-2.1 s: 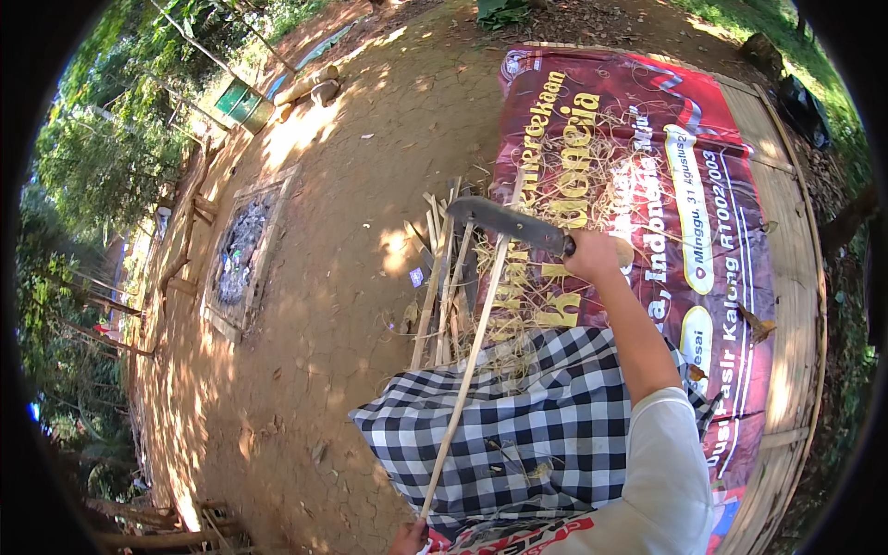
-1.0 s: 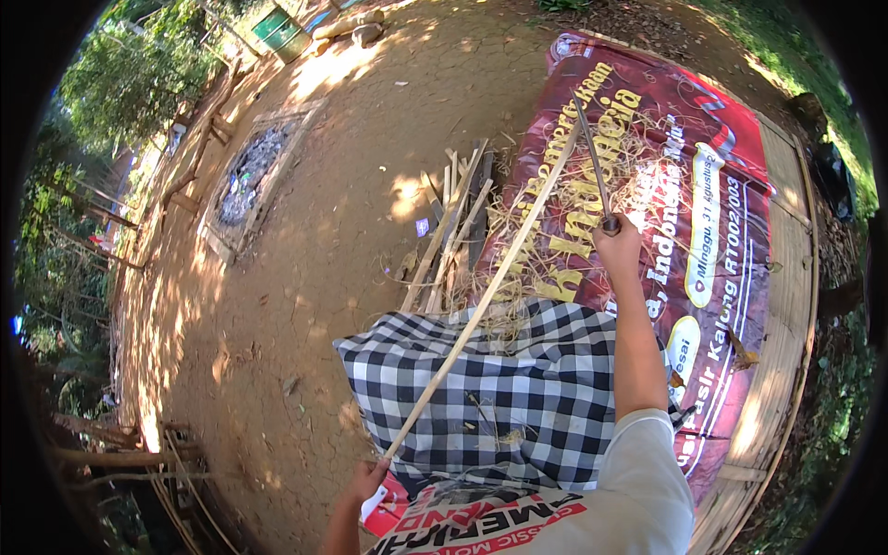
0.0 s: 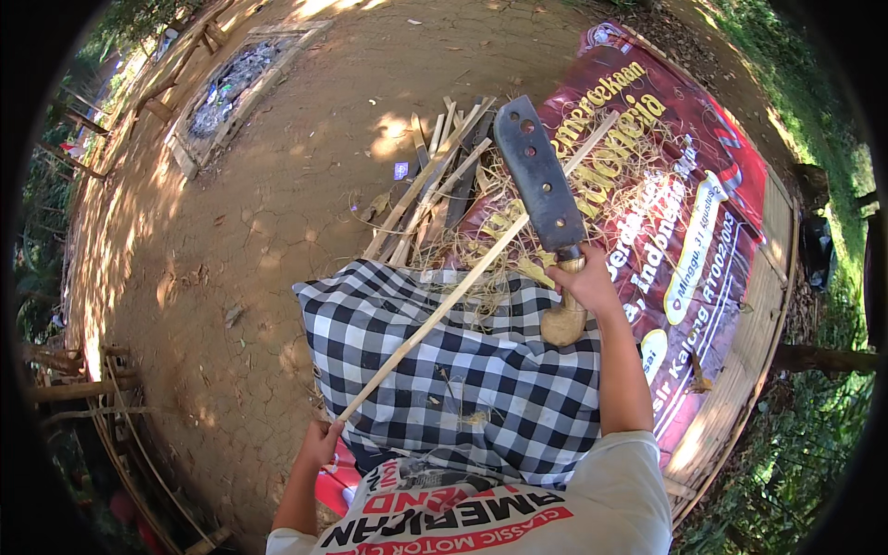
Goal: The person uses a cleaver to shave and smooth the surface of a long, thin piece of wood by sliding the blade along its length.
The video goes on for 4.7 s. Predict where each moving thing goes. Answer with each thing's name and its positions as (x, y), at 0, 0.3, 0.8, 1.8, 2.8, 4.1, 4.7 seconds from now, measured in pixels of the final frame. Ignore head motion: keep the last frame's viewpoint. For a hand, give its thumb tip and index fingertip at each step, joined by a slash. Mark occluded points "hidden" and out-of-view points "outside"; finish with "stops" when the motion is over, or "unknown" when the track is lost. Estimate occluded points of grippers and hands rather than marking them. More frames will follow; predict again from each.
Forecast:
wooden-handled metal cleaver: (547, 201) (559, 212) (519, 241) (520, 259) (463, 299) (428, 332) (394, 388)
long thin wooden strip: (486, 261) (501, 275) (516, 289) (500, 279) (505, 272) (495, 261) (486, 259)
right hand: (551, 270)/(558, 261) (564, 285)/(572, 274) (549, 318)/(554, 309) (515, 348)/(522, 343) (499, 368)/(507, 359) (470, 396)/(471, 389) (442, 424)/(447, 410)

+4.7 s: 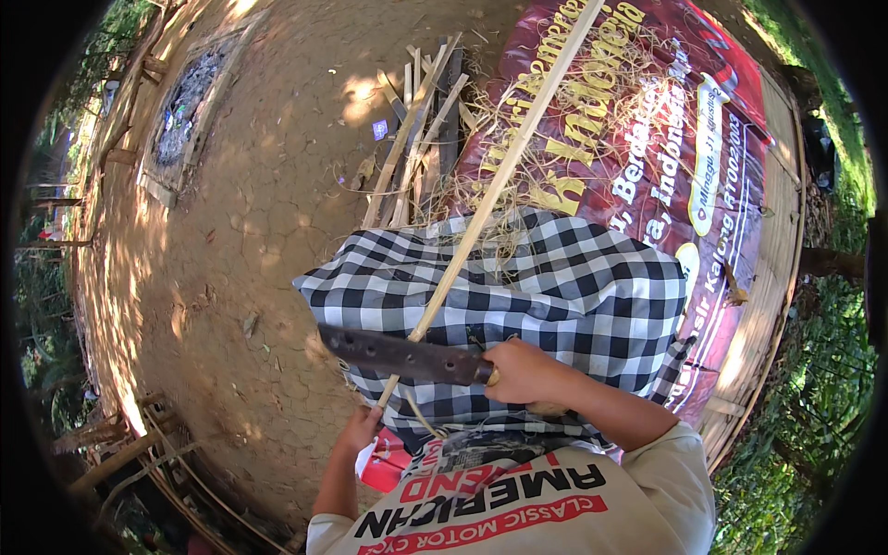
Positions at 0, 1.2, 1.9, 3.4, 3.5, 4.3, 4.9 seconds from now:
wooden-handled metal cleaver: (427, 362) (618, 215) (618, 214) (514, 225) (524, 226) (490, 256) (481, 239)
long thin wooden strip: (491, 198) (530, 262) (540, 251) (543, 187) (554, 194) (534, 192) (513, 182)
left hand: (377, 405)/(378, 422) (382, 432)/(373, 414) (387, 479)/(380, 477) (382, 381)/(376, 401) stops
right hand: (487, 389)/(489, 372) (589, 303)/(598, 299) (596, 304)/(603, 302) (558, 305)/(569, 296) (566, 303)/(577, 297) (534, 320)/(538, 315) (528, 312)/(537, 307)

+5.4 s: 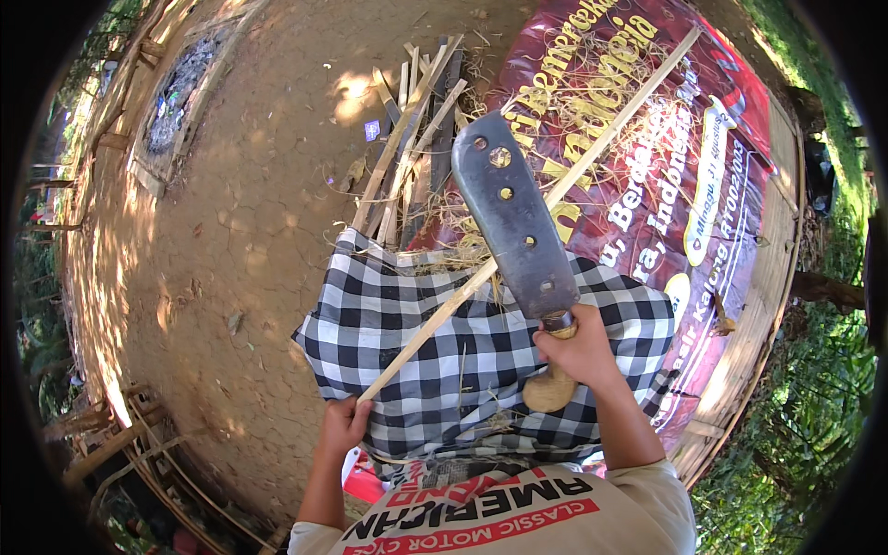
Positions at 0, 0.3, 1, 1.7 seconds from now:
wooden-handled metal cleaver: (524, 243) (471, 286) (458, 308) (458, 300)
long thin wooden strip: (549, 201) (537, 220) (547, 233) (527, 223)
right hand: (533, 341)/(539, 337) (515, 360)/(524, 350) (513, 368)/(522, 357) (505, 366)/(512, 356)

